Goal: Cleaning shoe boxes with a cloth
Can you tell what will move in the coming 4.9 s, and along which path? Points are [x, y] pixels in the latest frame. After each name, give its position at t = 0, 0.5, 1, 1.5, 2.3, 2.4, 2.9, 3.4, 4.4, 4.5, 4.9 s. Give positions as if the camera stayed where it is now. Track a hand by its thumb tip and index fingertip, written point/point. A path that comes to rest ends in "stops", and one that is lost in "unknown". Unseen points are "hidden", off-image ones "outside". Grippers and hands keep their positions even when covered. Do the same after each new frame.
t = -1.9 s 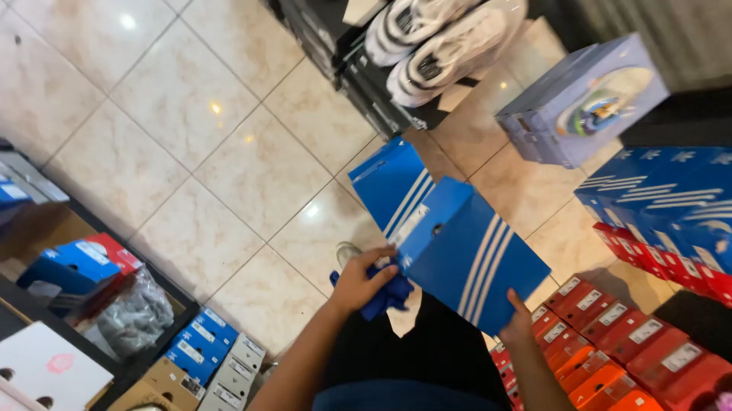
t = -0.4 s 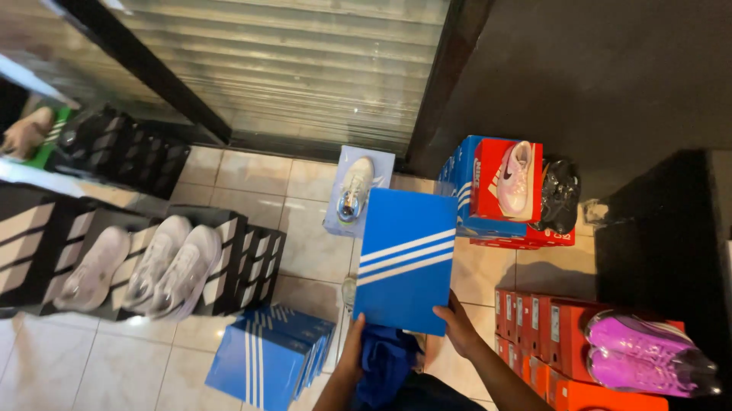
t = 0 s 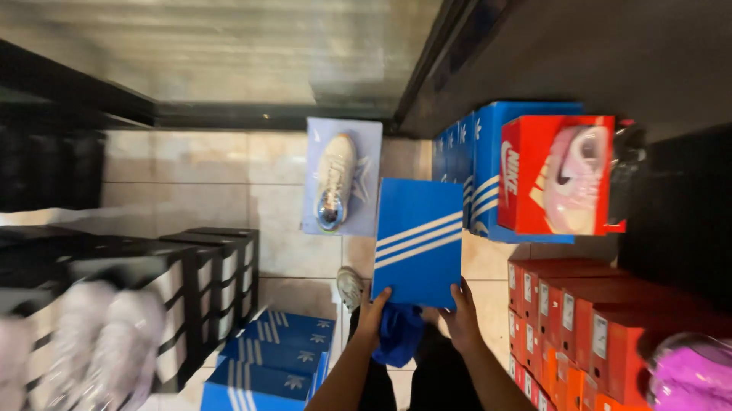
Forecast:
blue cleaning cloth: [398, 333] [407, 262] [424, 241] [427, 260] [371, 410] outside outside outside outside outside outside
blue Adidas shoe box: [419, 242] [420, 197] [434, 183] [423, 167] stops
blue Adidas shoe box: [257, 392] [257, 392] [257, 392] [257, 392] [257, 392] [257, 392] [257, 392] outside outside outside outside
left hand: [388, 291]/[380, 279] [405, 235]/[384, 234] [412, 215]/[400, 218] [415, 242]/[417, 246] outside/[343, 408] outside outside outside outside outside outside
right hand: [454, 287]/[452, 273] [439, 234]/[438, 242] [446, 232]/[445, 231] [444, 234]/[439, 235] [381, 393]/[375, 379] outside/[352, 406] outside outside outside outside outside

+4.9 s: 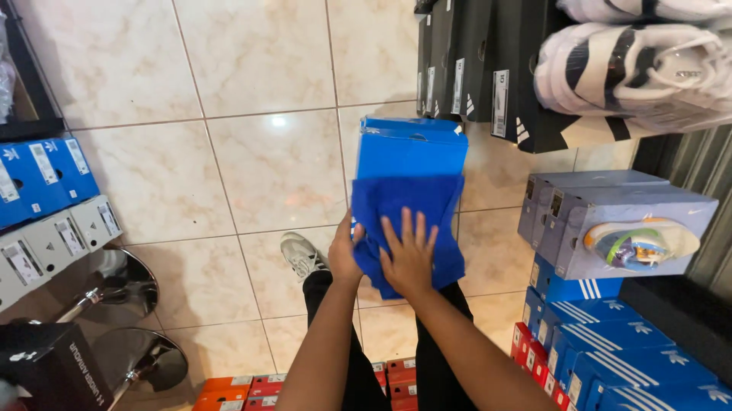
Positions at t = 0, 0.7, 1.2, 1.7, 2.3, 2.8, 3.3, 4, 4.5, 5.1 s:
blue cleaning cloth: [408, 228] [409, 263] [431, 225] [428, 231] [430, 233] [426, 239] [394, 167] [411, 235] [427, 241] [384, 277]
blue Adidas shoe box: [408, 194] [407, 197] [407, 203] [383, 201] [383, 206] [393, 211] [405, 190] [424, 188] [410, 194] [415, 199]
left hand: [360, 223]/[352, 208] [365, 219]/[350, 210] [376, 218]/[346, 189] [454, 129]/[467, 127] [462, 142]/[451, 131] [405, 151]/[400, 131] [346, 217]/[350, 199] [365, 211]/[355, 187] [373, 212]/[358, 189] [376, 214]/[363, 188]
right hand: [381, 248]/[383, 219] [415, 257]/[428, 241] [426, 215]/[449, 195] [426, 234]/[452, 205] [431, 233]/[458, 204] [427, 236]/[440, 208] [341, 173]/[342, 137] [390, 242]/[408, 217] [453, 241]/[459, 235] [397, 273]/[394, 268]

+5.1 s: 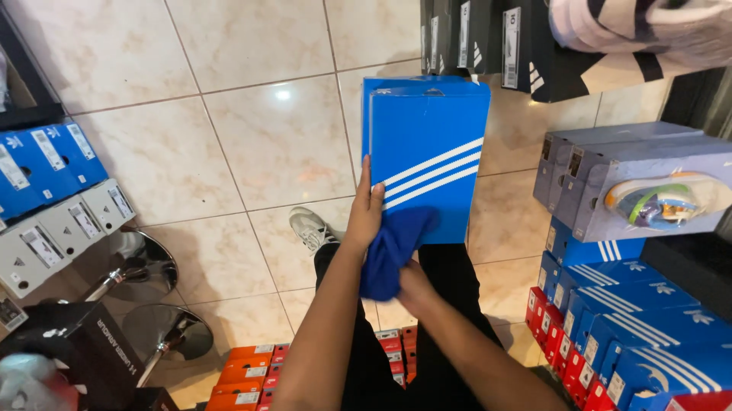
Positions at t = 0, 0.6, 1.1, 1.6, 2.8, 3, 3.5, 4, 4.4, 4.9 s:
blue cleaning cloth: [392, 251] [356, 219] [350, 128] [351, 181] [444, 181] [432, 176] [465, 203] [476, 201] [466, 155] [403, 233]
blue Adidas shoe box: [426, 167] [413, 173] [406, 176] [401, 176] [394, 172] [387, 173] [387, 176] [389, 176] [383, 169] [390, 172]
left hand: [382, 184]/[367, 155] [343, 231]/[336, 206] [345, 100]/[357, 90] [334, 154]/[342, 139] [488, 184]/[486, 145] [481, 185]/[476, 146] [509, 253]/[525, 228] [509, 254]/[532, 233] [514, 177]/[529, 144] [418, 261]/[441, 259]
right hand: [406, 246]/[403, 241] [419, 206]/[449, 180] [405, 186]/[453, 163] [403, 183]/[450, 157] [496, 272]/[508, 224] [501, 282]/[505, 228] [505, 286]/[502, 247] [522, 276]/[516, 237] [514, 273]/[510, 233] [504, 285]/[507, 225]

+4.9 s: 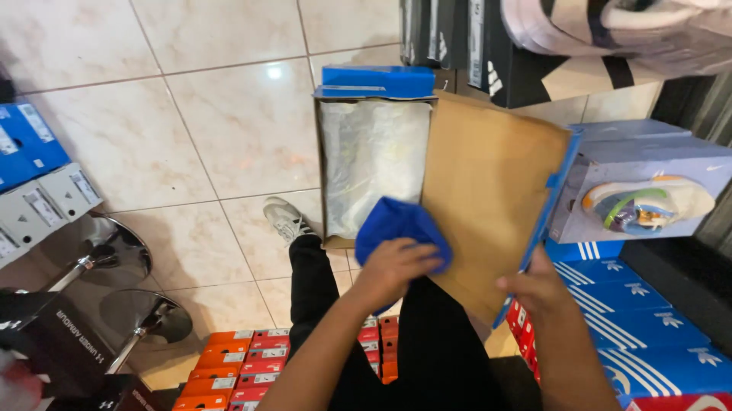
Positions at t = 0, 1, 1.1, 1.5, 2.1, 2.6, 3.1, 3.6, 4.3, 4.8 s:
blue cleaning cloth: [400, 234] [264, 242] [267, 249] [254, 278] outside outside outside outside [603, 284] [587, 248]
blue Adidas shoe box: [389, 171] [355, 174] [362, 182] [390, 188] [544, 408] outside outside outside [625, 298] [613, 276]
left hand: [414, 263]/[438, 261] [276, 182]/[263, 165] [280, 193]/[271, 179] [281, 246]/[282, 200] outside outside outside outside/[659, 399] [631, 306]/[621, 262] [612, 262]/[612, 248]
right hand: [501, 289]/[507, 229] [349, 233]/[352, 198] [401, 202]/[461, 188] [448, 199]/[457, 173] outside/[634, 388] outside outside outside [578, 333]/[573, 311] [566, 295]/[562, 284]

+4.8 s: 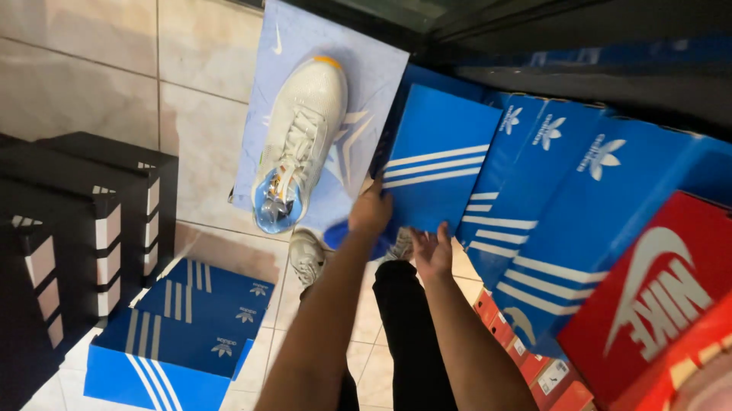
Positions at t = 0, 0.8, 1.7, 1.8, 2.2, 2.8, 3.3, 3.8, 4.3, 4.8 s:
blue cleaning cloth: [352, 237] [371, 240] outside outside outside outside outside outside outside outside
blue Adidas shoe box: [438, 160] [443, 151] [367, 198] stops
blue Adidas shoe box: [158, 377] [158, 377] [158, 377] [158, 377] [158, 377] [158, 377] [206, 365] [198, 367] [191, 361] [176, 369]
left hand: [389, 196]/[382, 177] [414, 218]/[401, 192] outside outside outside outside outside outside outside outside
right hand: [448, 224]/[436, 220] [441, 218]/[435, 215] outside outside outside outside outside outside/[89, 407] outside outside

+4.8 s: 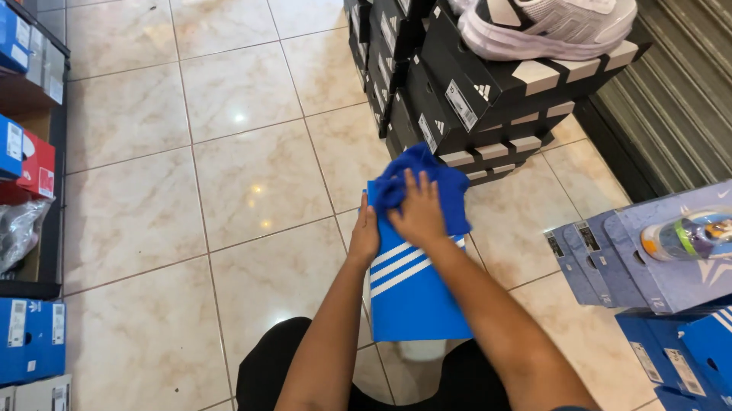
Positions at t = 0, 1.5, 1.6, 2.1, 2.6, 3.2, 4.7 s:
blue cleaning cloth: [426, 188] [467, 256] [450, 214] [468, 313] [469, 321] [478, 328] [371, 209]
left hand: [369, 205]/[365, 192] [392, 217]/[370, 200] [397, 219]/[372, 201] [390, 215]/[369, 201] [392, 218]/[372, 201] [395, 218]/[371, 203] [380, 210]/[376, 210]
right hand: [389, 214]/[401, 190] [434, 278]/[452, 244] [425, 225]/[451, 205] [448, 311]/[461, 301] [452, 310]/[466, 312] [478, 313]/[466, 310] [423, 261]/[454, 238]

